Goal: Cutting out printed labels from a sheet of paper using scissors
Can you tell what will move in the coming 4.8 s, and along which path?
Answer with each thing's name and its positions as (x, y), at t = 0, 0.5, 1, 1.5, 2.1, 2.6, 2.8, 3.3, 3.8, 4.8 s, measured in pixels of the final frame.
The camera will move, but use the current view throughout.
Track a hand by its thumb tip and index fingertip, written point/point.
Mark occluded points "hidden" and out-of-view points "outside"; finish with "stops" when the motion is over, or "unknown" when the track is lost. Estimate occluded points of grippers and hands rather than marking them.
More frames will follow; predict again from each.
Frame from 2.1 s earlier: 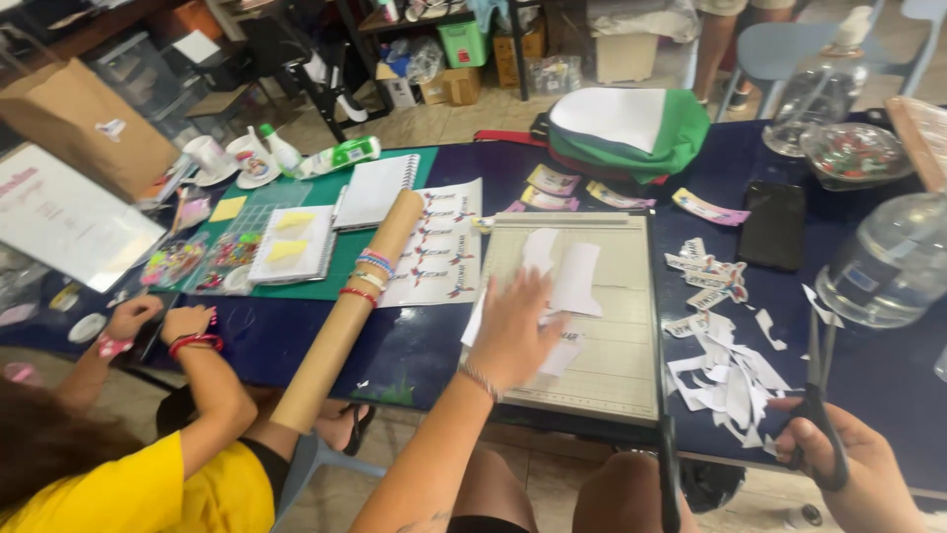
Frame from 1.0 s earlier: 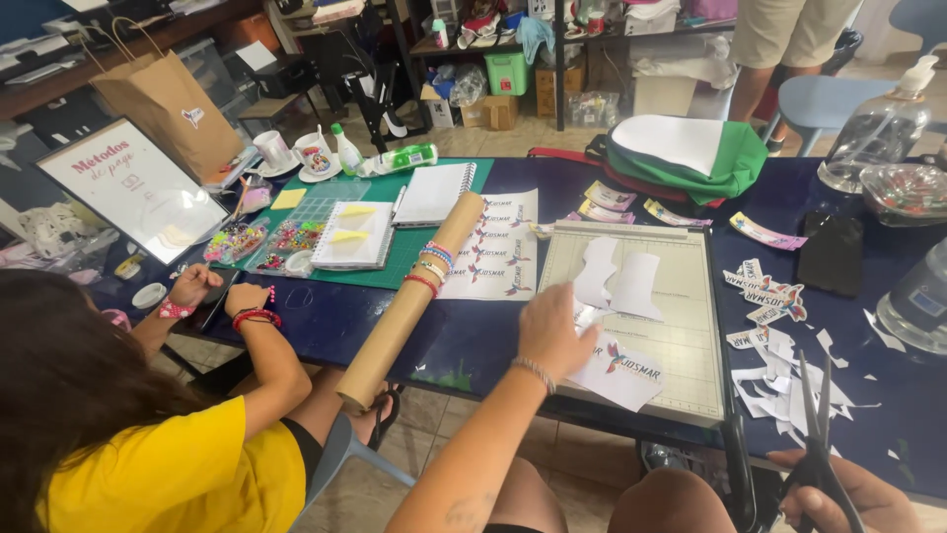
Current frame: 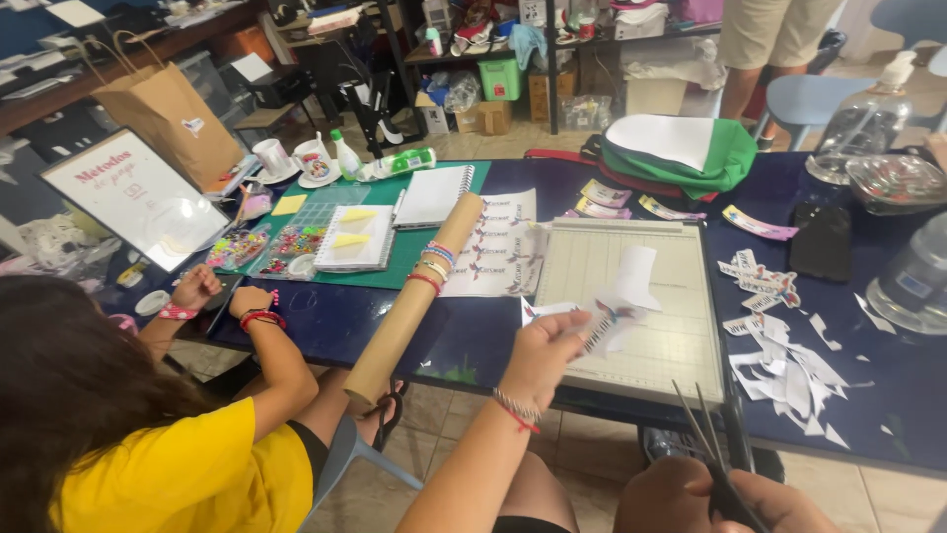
black-handled scissors: (721, 477) (706, 490) (724, 495) (726, 495) (726, 491) (726, 490) (724, 489) (735, 502) (742, 503) (734, 507)
single JOSMAR paper label: (604, 321) (688, 403) (706, 421) (705, 423) (704, 423) (706, 425) (705, 426) (717, 452) (718, 452) (708, 461)
left hand: (587, 337)/(591, 322) (674, 447)/(668, 399) (700, 471)/(691, 420) (702, 471)/(690, 419) (700, 470)/(687, 421) (695, 465)/(689, 417) (692, 455)/(686, 413) (708, 469)/(701, 422) (713, 473)/(709, 429) (693, 438)/(694, 410)
right hand: (717, 515)/(694, 475) outside/(671, 489) outside/(682, 485) outside/(686, 485) outside/(694, 498) outside/(695, 501) outside/(688, 506) outside/(702, 503) outside/(705, 506) outside

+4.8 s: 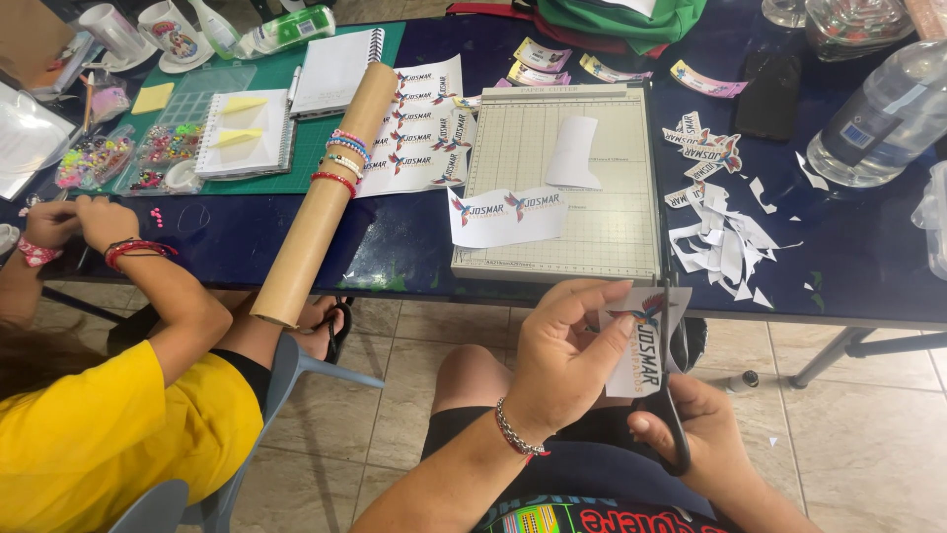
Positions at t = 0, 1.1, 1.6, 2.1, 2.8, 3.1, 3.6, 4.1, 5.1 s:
black-handled scissors: (664, 379) (698, 372) (713, 359) (751, 256) (743, 318) (737, 337) (743, 336) (741, 348) (760, 351)
single JOSMAR paper label: (642, 341) (702, 368) (733, 355) (769, 228) (705, 276) (699, 310) (706, 326) (694, 314) (720, 340)
left hand: (627, 323)/(629, 293) (659, 350)/(661, 333) (683, 350)/(685, 331) (736, 225)/(734, 206) (694, 283)/(707, 249) (694, 314)/(708, 279) (700, 335)/(710, 297) (682, 306)/(683, 291) (704, 341)/(698, 340)
right hand: (633, 418)/(638, 410) (659, 398)/(660, 381) (676, 379)/(672, 413) (715, 268)/(723, 303) (734, 366)/(702, 320) (730, 393)/(695, 340) (735, 394)/(706, 344) (735, 409)/(698, 359) (745, 405)/(723, 397)

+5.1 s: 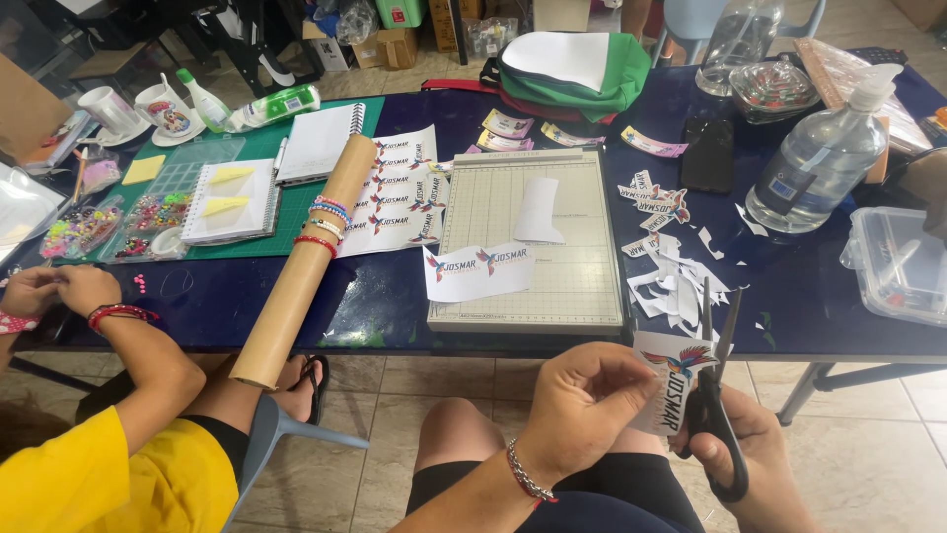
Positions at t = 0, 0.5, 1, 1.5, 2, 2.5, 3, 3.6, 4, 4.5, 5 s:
black-handled scissors: (710, 388) (705, 391) (686, 408) (677, 410) (672, 410) (662, 415) (664, 416) (675, 412) (678, 403) (682, 383) (692, 309)
single JOSMAR paper label: (669, 379) (651, 366) (611, 345) (608, 334) (620, 346) (624, 344) (633, 349) (633, 353) (635, 354) (650, 345) (635, 251)
left hand: (656, 381)/(649, 380) (631, 366)/(620, 357) (592, 333)/(576, 320) (593, 338)/(549, 281) (620, 361)/(599, 321) (613, 352)/(587, 310) (624, 359)/(600, 315) (629, 367)/(610, 326) (634, 371)/(616, 328) (647, 357)/(631, 326) (638, 257)/(633, 236)
right hand: (700, 440)/(685, 434) (692, 439)/(666, 405) (682, 464)/(661, 432) (670, 467)/(656, 436) (669, 464)/(636, 414) (658, 470)/(636, 434) (666, 468)/(627, 427) (671, 460)/(641, 419) (669, 451)/(647, 418) (666, 429)/(649, 401) (684, 329)/(660, 324)

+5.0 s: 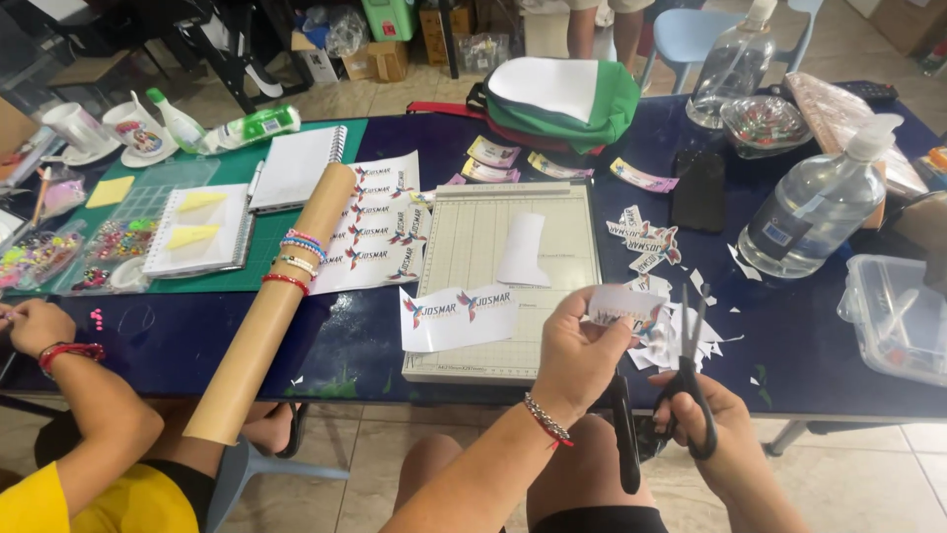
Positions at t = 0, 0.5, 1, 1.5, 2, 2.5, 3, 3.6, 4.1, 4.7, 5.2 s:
black-handled scissors: (687, 370) (674, 467) (685, 504) (678, 496) (678, 493) (676, 501) (679, 493) (679, 479) (679, 419) (685, 406) (691, 420)
single JOSMAR paper label: (626, 311) (619, 384) (635, 448) (636, 439) (655, 434) (679, 452) (678, 436) (672, 423) (673, 368) (640, 364) (645, 400)
left hand: (630, 319)/(624, 294) (624, 429)/(610, 378) (625, 496)/(634, 437) (637, 491)/(624, 445) (627, 470)/(609, 424) (638, 474)/(621, 450) (644, 468)/(624, 436) (652, 465)/(631, 437) (663, 401)/(644, 389) (631, 382)/(624, 367) (636, 420)/(627, 404)
right hand: (678, 394)/(653, 382) (670, 529)/(638, 468) outside/(647, 503) outside/(643, 507) outside/(652, 515) outside/(639, 508) outside/(644, 502) outside/(646, 490) (652, 455)/(647, 437) (683, 459)/(647, 409) (686, 479)/(651, 426)

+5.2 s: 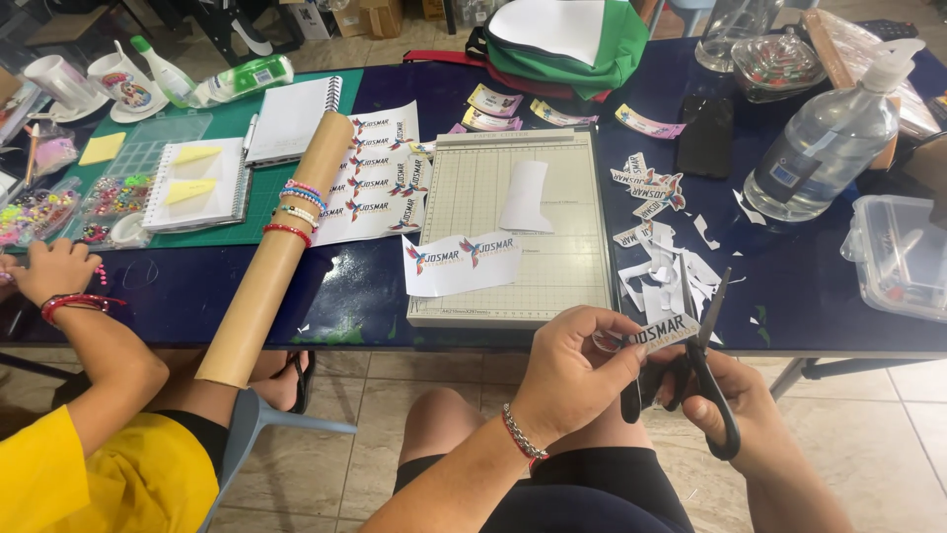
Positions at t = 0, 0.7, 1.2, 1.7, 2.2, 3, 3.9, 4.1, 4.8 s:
black-handled scissors: (695, 352) (694, 359) (685, 381) (693, 379) (692, 368) (732, 281) (739, 281) stops
single JOSMAR paper label: (651, 332) (646, 327) (642, 325) (650, 333) (651, 326) (615, 259) (648, 188) stops
left hand: (643, 350)/(634, 336) (629, 340)/(617, 308) (613, 322)/(597, 291) (619, 336)/(605, 323) (622, 335)/(606, 327) (594, 255)/(597, 238) (454, 251)/(419, 213) (432, 276)/(413, 236) (595, 345)/(569, 260)
right hand: (690, 405)/(656, 361) (690, 412)/(660, 381) (687, 439)/(657, 407) (690, 437)/(664, 403) (681, 420)/(659, 391) (697, 306)/(708, 299) (707, 305)/(708, 301) stops

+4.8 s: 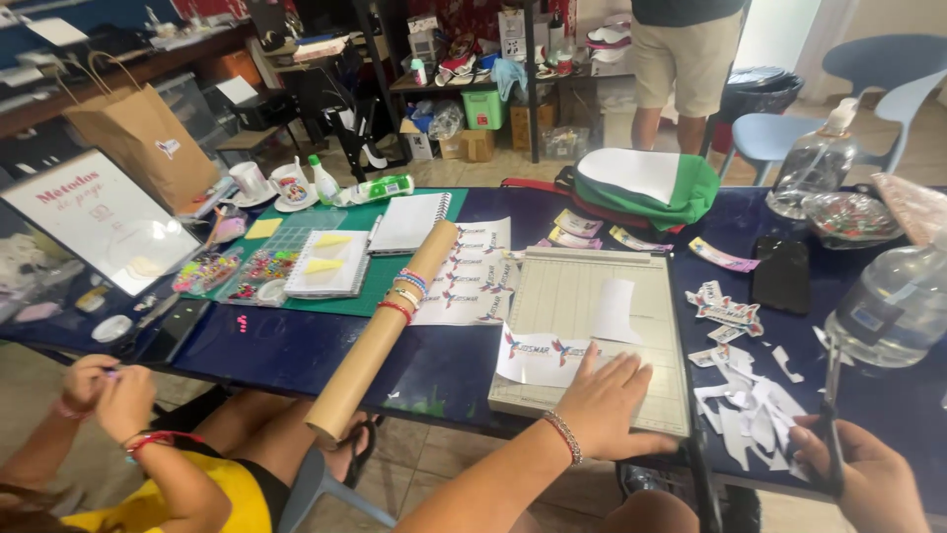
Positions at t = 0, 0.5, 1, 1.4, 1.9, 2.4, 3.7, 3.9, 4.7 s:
black-handled scissors: (829, 415) (828, 410) (825, 413) (829, 417) (756, 532) outside outside outside outside
single JOSMAR paper label: (617, 311) (621, 299) (619, 293) (629, 277) (693, 389) (672, 441) (683, 478) (680, 478) (671, 471)
left hand: (676, 446)/(650, 365) (610, 336)/(650, 318) (602, 329)/(630, 315) (606, 300)/(616, 282) (674, 438)/(676, 402) (689, 479)/(679, 433) (720, 511)/(708, 476) (718, 511)/(706, 477) (697, 496)/(691, 472)
right hand: (794, 431)/(792, 429) (795, 432)/(791, 428) (790, 432)/(790, 427) (794, 436)/(791, 430) outside/(714, 528) outside outside outside outside

